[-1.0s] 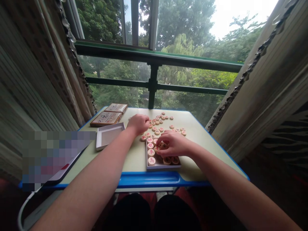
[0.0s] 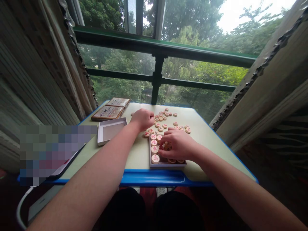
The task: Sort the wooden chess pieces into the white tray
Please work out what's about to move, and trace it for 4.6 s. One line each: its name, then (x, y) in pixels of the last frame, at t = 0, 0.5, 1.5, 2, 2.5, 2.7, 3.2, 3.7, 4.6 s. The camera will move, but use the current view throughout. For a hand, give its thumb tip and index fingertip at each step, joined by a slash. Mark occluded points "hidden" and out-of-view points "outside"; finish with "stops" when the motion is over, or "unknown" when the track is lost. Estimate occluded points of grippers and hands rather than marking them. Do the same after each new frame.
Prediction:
right hand: (160, 151)/(162, 148) (161, 152)/(162, 148) (162, 151)/(161, 147) (162, 149)/(163, 149) (164, 151)/(164, 151) (164, 150)/(164, 151) (163, 150)/(163, 149) (167, 148)/(163, 149) (168, 133)/(168, 136)

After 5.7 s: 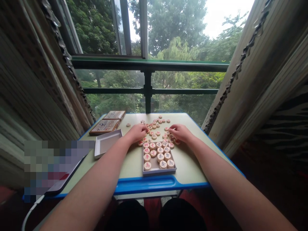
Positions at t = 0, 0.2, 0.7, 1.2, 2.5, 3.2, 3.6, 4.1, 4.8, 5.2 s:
left hand: (144, 131)/(148, 132) (149, 133)/(149, 132) (145, 129)/(145, 130) (144, 135)/(144, 133) (151, 133)/(143, 136) (148, 129)/(144, 133) (141, 131)/(145, 130) (141, 132)/(147, 130) (140, 131)/(148, 130) (138, 130)/(144, 123)
right hand: (169, 129)/(169, 131) (166, 131)/(166, 130) (166, 128)/(166, 130) (166, 128)/(166, 130) (173, 128)/(169, 128) (170, 129)/(168, 128) (168, 129)/(165, 130) (166, 130)/(165, 130) (167, 124)/(167, 122) (159, 124)/(157, 121)

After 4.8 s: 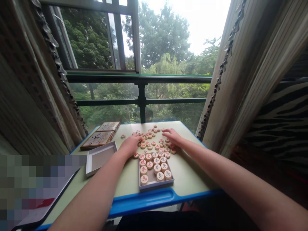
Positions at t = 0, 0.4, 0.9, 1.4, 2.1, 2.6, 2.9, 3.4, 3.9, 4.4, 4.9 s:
small round wooden chess piece: hidden hidden hidden (153, 138) (146, 133) (147, 133) (155, 126) (161, 140) (161, 140) hidden hidden
left hand: (135, 142)/(143, 141) (133, 141)/(139, 134) (132, 142)/(139, 133) (133, 142)/(140, 137) (149, 135)/(149, 135) (148, 133)/(148, 136) (146, 134)/(144, 139) (139, 144)/(138, 149) (139, 145)/(135, 149) (146, 144)/(146, 145) (144, 143)/(147, 144)
right hand: (162, 133)/(162, 131) (154, 134)/(152, 130) (161, 138)/(151, 133) (156, 139)/(152, 137) (149, 138)/(146, 135) (150, 135)/(144, 132) (159, 130)/(155, 129) (162, 141)/(160, 140) (163, 141)/(159, 137) (160, 141)/(156, 137) (153, 140)/(152, 140)

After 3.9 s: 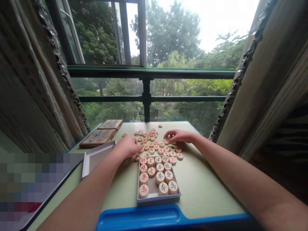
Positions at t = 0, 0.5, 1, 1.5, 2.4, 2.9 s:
small round wooden chess piece: hidden hidden hidden (150, 147) (156, 142) (165, 136)
left hand: (141, 147)/(136, 151) (148, 146)/(149, 147) (147, 144)/(150, 145) (151, 145)/(151, 147) (158, 141)/(158, 142) (147, 135)/(147, 135)
right hand: (169, 143)/(164, 139) (165, 143)/(161, 139) (157, 142)/(156, 142) (168, 144)/(165, 143) (157, 144)/(157, 142) (165, 139)/(165, 138)

